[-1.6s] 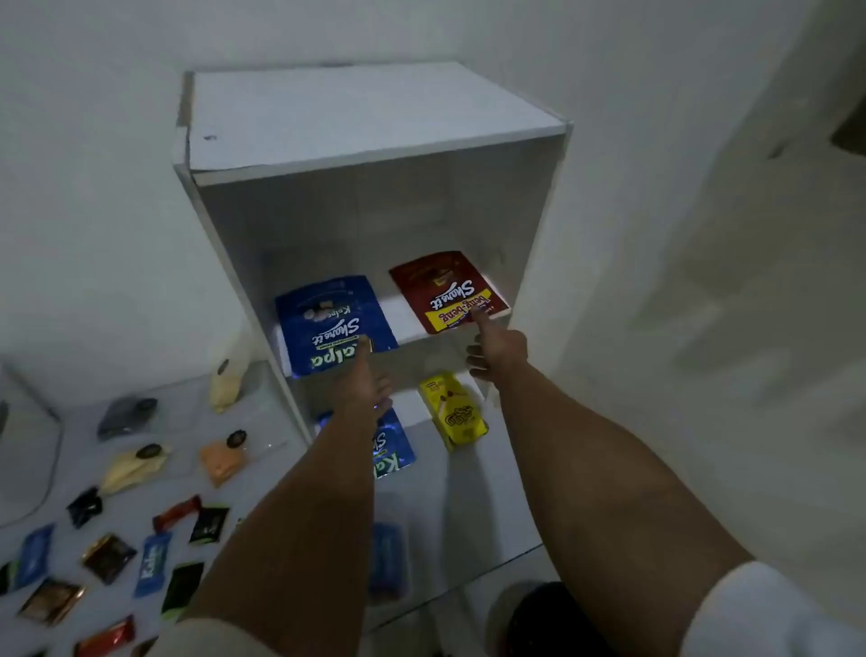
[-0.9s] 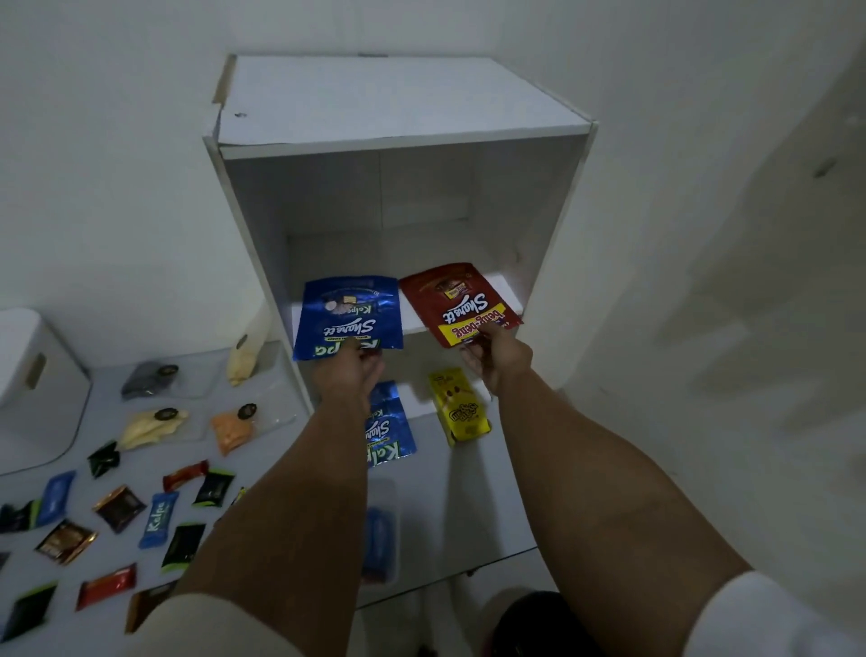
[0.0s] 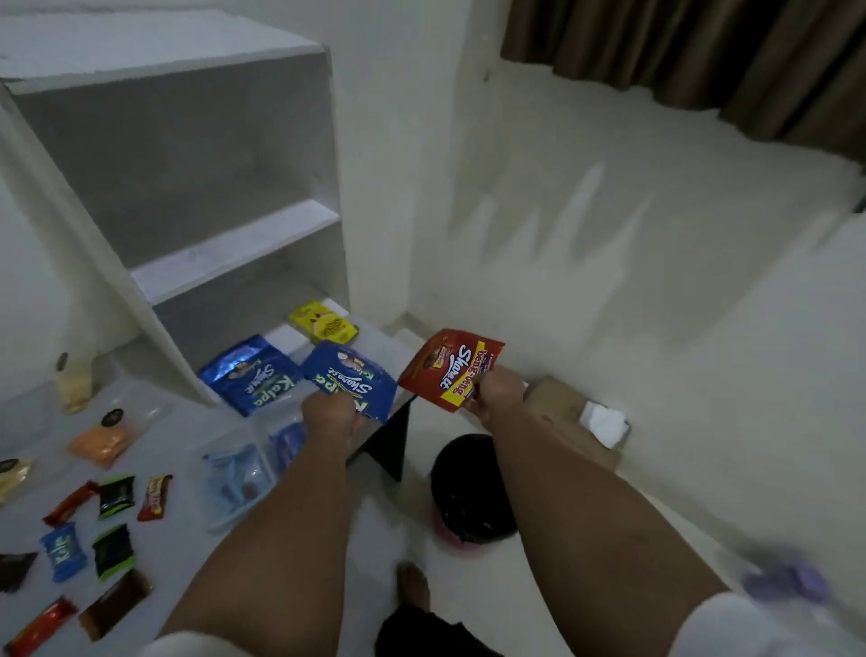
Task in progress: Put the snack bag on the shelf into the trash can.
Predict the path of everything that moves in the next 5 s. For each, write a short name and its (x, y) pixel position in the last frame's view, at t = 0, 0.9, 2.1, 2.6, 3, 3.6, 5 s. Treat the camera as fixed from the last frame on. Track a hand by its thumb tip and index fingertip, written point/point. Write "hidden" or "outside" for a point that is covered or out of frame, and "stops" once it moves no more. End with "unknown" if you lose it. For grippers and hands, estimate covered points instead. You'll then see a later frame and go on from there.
blue Kalpa snack bag: (349, 378) (453, 494) (474, 508) (474, 508) (474, 508) (474, 508) hidden
red Share It snack bag: (451, 367) (531, 446) hidden hidden hidden hidden hidden
blue Kalpa snack bag: (252, 374) (252, 374) (252, 374) (252, 374) (256, 389) (265, 382) (479, 488)
yellow snack bag: (323, 324) (323, 324) (323, 324) (323, 324) (324, 329) (324, 343) (520, 481)
left hand: (346, 397)/(345, 395) (480, 440)/(480, 449) (339, 354)/(331, 366) (259, 369)/(247, 379) (258, 388)/(242, 401) (245, 370)/(239, 372) (497, 454)/(500, 455)
right hand: (472, 383)/(466, 373) (541, 443)/(536, 443) (409, 344)/(415, 343) (342, 322)/(352, 320) (315, 326)/(341, 320) (322, 333)/(329, 333) (548, 460)/(557, 469)

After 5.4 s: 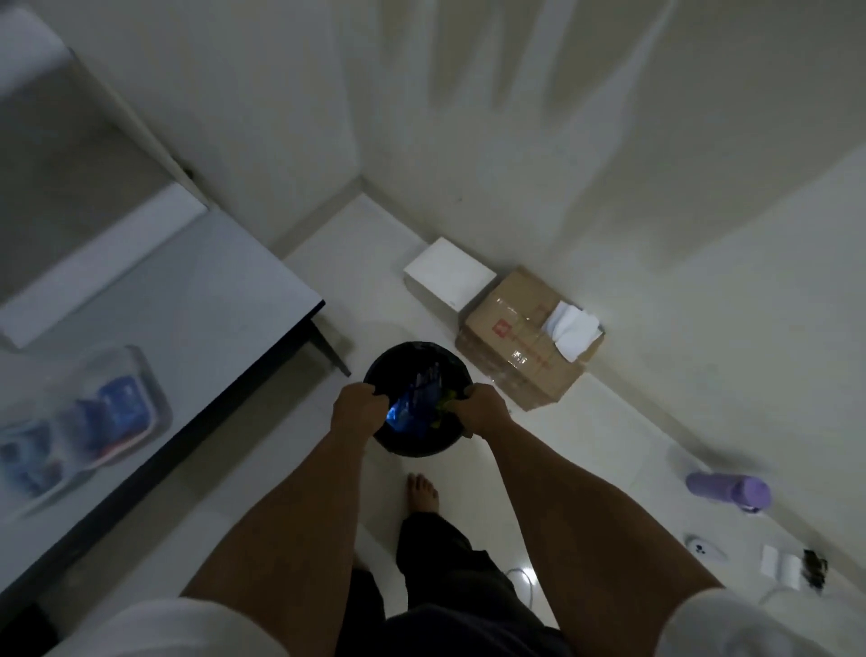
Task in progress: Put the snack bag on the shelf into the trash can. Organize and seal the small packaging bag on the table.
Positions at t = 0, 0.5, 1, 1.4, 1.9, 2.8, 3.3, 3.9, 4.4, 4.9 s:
left hand: (376, 408)/(366, 404) (227, 399)/(231, 411) outside outside outside outside outside outside outside outside
right hand: (447, 408)/(457, 415) (327, 366)/(345, 349) (35, 470)/(59, 453) outside outside outside outside outside outside outside

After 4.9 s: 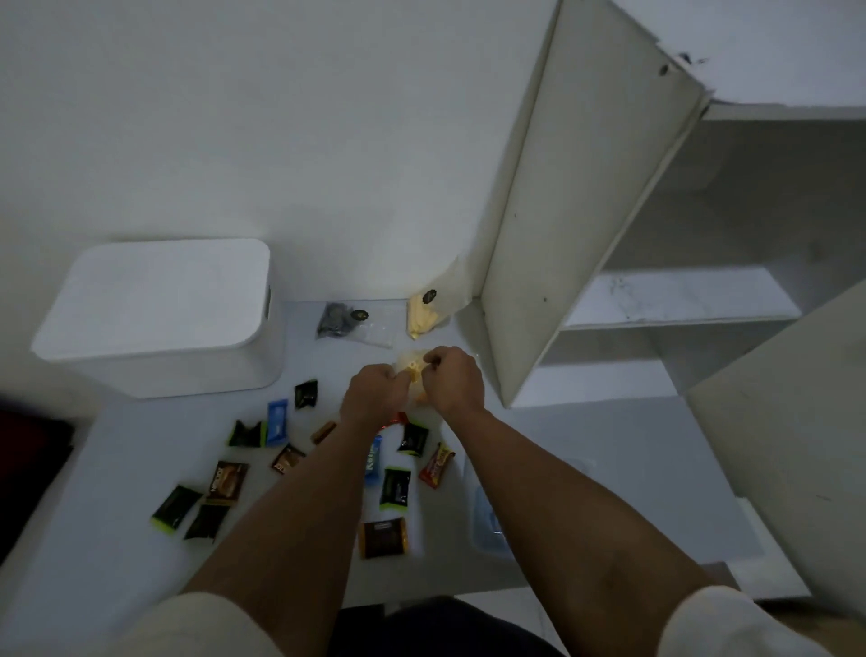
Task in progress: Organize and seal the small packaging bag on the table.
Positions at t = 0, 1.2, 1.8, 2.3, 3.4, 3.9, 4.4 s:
clear bag of pale yellow snacks: (415, 375) (428, 385) (427, 387) (423, 383) (416, 395) (382, 415) (357, 414)
left hand: (405, 375)/(392, 399) (410, 329)/(416, 341) (417, 329)/(422, 351) (411, 328)/(415, 348) (421, 345)/(422, 355) (387, 362)/(387, 375) (333, 357)/(347, 362)
right hand: (434, 369)/(426, 358) (438, 334)/(437, 331) (434, 339)/(436, 340) (441, 345)/(448, 344) (445, 352)/(451, 356) (410, 370)/(416, 373) (359, 368)/(367, 375)

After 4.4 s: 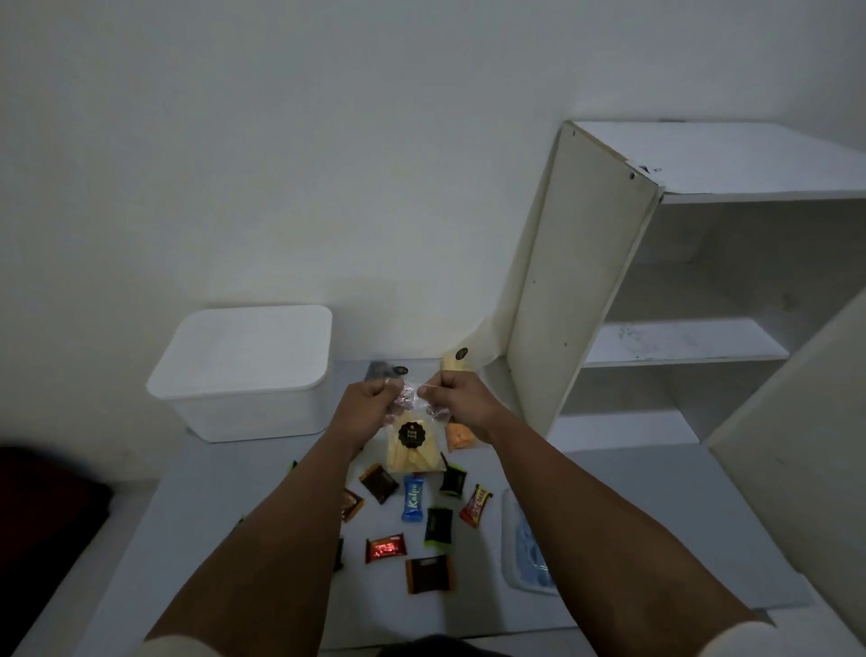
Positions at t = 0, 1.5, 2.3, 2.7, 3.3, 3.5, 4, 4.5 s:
clear bag of pale yellow snacks: (413, 436) (392, 455) (370, 464) (367, 441) (373, 445) (379, 435) (384, 413) (386, 391)
left hand: (399, 383)/(408, 389) (364, 411)/(370, 421) (362, 421)/(369, 426) (360, 414)/(362, 419) (354, 421)/(360, 420) (362, 413)/(367, 414) (365, 398)/(369, 391) (371, 363)/(369, 370)
right hand: (418, 392)/(425, 398) (378, 429)/(378, 428) (369, 433)/(372, 433) (372, 424)/(370, 426) (369, 427)/(369, 425) (369, 426)/(375, 421) (388, 397)/(385, 399) (397, 348)/(398, 357)

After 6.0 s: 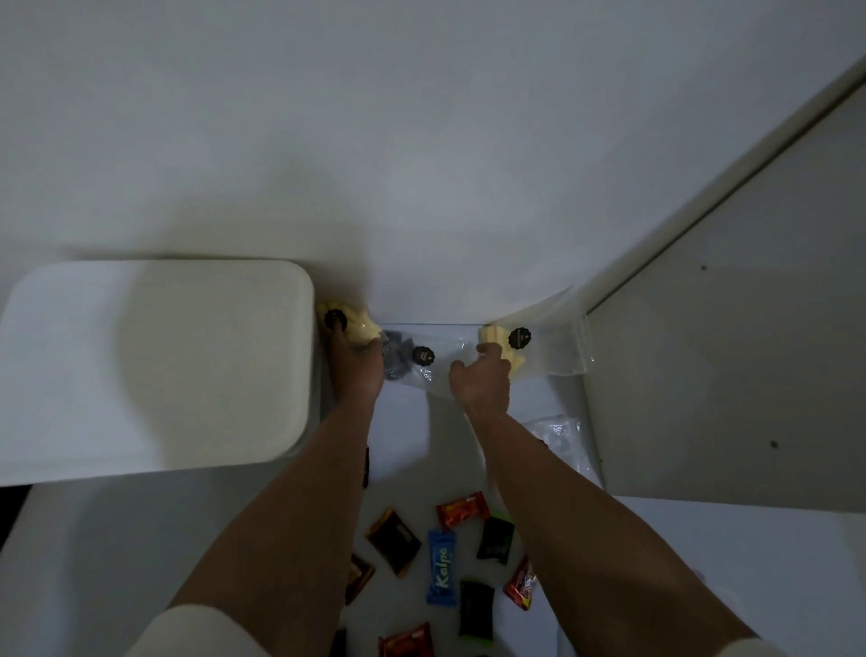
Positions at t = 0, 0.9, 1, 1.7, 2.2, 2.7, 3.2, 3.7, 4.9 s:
clear bag of pale yellow snacks: (346, 322) (372, 321) stops
clear bag of dark snacks: (409, 356) (445, 367) (454, 384) outside outside outside outside outside outside
left hand: (381, 337)/(340, 312) (395, 353)/(386, 357) (403, 362)/(397, 381) (457, 655)/outside outside outside outside outside outside
right hand: (457, 364)/(478, 349) (463, 358)/(477, 334) (468, 370)/(476, 354) outside outside outside outside outside outside

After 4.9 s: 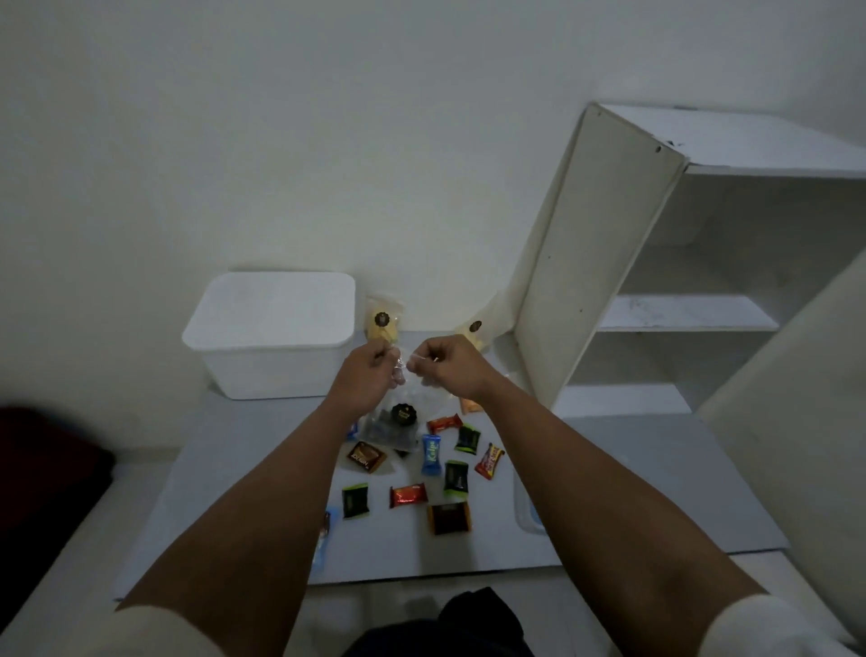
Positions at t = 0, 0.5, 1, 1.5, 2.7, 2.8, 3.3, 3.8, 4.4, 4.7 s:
clear bag of dark snacks: (399, 416) (384, 406) (383, 404) (379, 406) (378, 396) (374, 401) (380, 414) (377, 406) (388, 396) (377, 420)
left hand: (392, 351)/(397, 367) (383, 355)/(386, 369) (382, 355)/(388, 365) (372, 354)/(378, 368) (360, 344)/(369, 356) (361, 348)/(369, 359) (371, 355)/(378, 373) (363, 345)/(370, 367) (358, 338)/(342, 360) (367, 358)/(374, 367)
right hand: (412, 364)/(417, 370) (397, 363)/(400, 369) (396, 360)/(399, 367) (396, 361)/(399, 366) (410, 348)/(409, 355) (399, 354)/(400, 360) (390, 371)/(394, 378) (403, 367)/(411, 378) (397, 356)/(397, 359) (387, 367)/(386, 368)

